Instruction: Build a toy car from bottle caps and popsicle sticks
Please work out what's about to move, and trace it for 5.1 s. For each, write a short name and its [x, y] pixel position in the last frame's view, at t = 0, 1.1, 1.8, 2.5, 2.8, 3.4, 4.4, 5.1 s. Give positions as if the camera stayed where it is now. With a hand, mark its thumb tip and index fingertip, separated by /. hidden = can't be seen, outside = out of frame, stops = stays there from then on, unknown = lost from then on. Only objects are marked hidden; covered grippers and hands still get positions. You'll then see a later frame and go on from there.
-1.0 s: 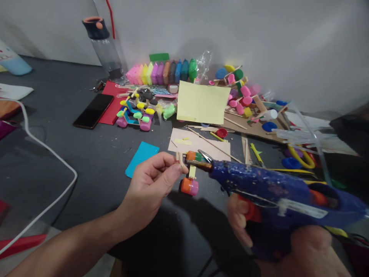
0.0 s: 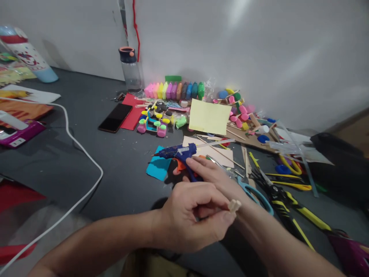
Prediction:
blue hot glue gun: hidden [199, 145] [191, 157] [171, 149] [154, 148] [151, 154] stops
small bundle of glued wooden sticks: [234, 206] [194, 151] [142, 164] hidden hidden [151, 160] [236, 195] [237, 195]
left hand: [233, 215]/[227, 224] [191, 161]/[191, 167] [146, 167]/[145, 172] unknown

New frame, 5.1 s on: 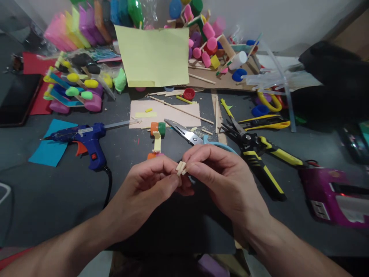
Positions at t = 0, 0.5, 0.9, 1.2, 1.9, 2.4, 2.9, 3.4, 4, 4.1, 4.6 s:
small bundle of glued wooden sticks: [180, 168] [181, 168] [180, 167] [181, 168] [178, 166] [180, 178] [182, 184] [181, 182] [182, 182] stops
left hand: [182, 172]/[188, 184] [181, 171]/[187, 185] [179, 170]/[184, 181] [181, 172]/[190, 183] [177, 169]/[181, 184] [179, 179]/[172, 199] [177, 185]/[170, 200] [177, 181]/[171, 198] [172, 182]/[170, 196] [174, 184]/[171, 196] [171, 179]/[173, 190]
right hand: [186, 162]/[192, 172] [187, 155]/[192, 158] [181, 171]/[182, 161] [184, 168]/[182, 165] [189, 163]/[183, 158] [190, 172]/[186, 170] [184, 182]/[178, 179] [189, 181]/[181, 171] [203, 155]/[200, 171] [198, 162]/[195, 174] [190, 174]/[194, 189]

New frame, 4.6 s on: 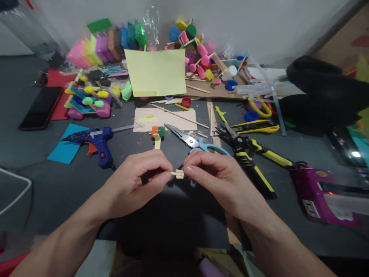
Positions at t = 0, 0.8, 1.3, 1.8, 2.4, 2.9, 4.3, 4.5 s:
small bundle of glued wooden sticks: [179, 175] [168, 163] [161, 158] [147, 145] [180, 178] [189, 167] [198, 152] [196, 153]
toy car frame with bottle cap wheels and yellow strip: [157, 144] [157, 144] [157, 144] [157, 144] [157, 144] [157, 144] [165, 145] [162, 149]
left hand: [168, 172]/[169, 181] [158, 161]/[162, 169] [149, 154]/[156, 161] [139, 145]/[143, 150] [170, 176]/[167, 185] [159, 159]/[154, 147] [153, 141]/[162, 133] [148, 154]/[151, 144]
right hand: [183, 167]/[186, 179] [181, 166]/[182, 173] [188, 161]/[194, 171] [191, 157]/[183, 159] [174, 185]/[172, 166] [186, 165]/[184, 165] [194, 152]/[194, 152] [193, 153]/[192, 153]

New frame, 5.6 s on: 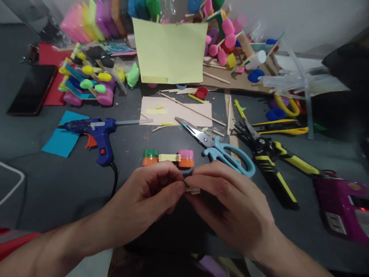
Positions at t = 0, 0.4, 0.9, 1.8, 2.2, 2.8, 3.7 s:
small bundle of glued wooden sticks: [193, 191] [181, 185] [166, 178] stops
toy car frame with bottle cap wheels and yellow strip: [168, 158] [168, 158] [168, 158] [163, 141] [56, 88] hidden [118, 130]
left hand: [190, 181]/[185, 195] [183, 176]/[180, 194] [132, 153]/[140, 161] [156, 151]/[156, 139] [101, 119]/[69, 87] unknown
right hand: [191, 188]/[187, 185] [194, 185]/[191, 175] [177, 186]/[176, 185] [218, 153]/[211, 151] [163, 158]/[163, 149] [91, 146]/[106, 142] [300, 135]/[311, 152]

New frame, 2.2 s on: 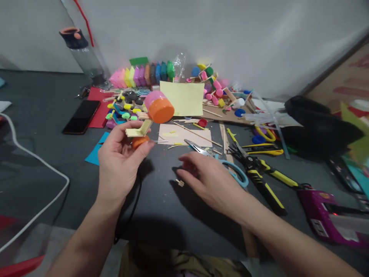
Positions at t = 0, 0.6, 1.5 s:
toy car frame with bottle cap wheels and yellow strip: [144, 126] [118, 125] [169, 146]
left hand: [154, 140]/[143, 124] [144, 137]/[120, 119] [166, 151]/[163, 136]
right hand: [180, 167]/[179, 161] [125, 158]/[133, 156] [262, 153]/[269, 162]

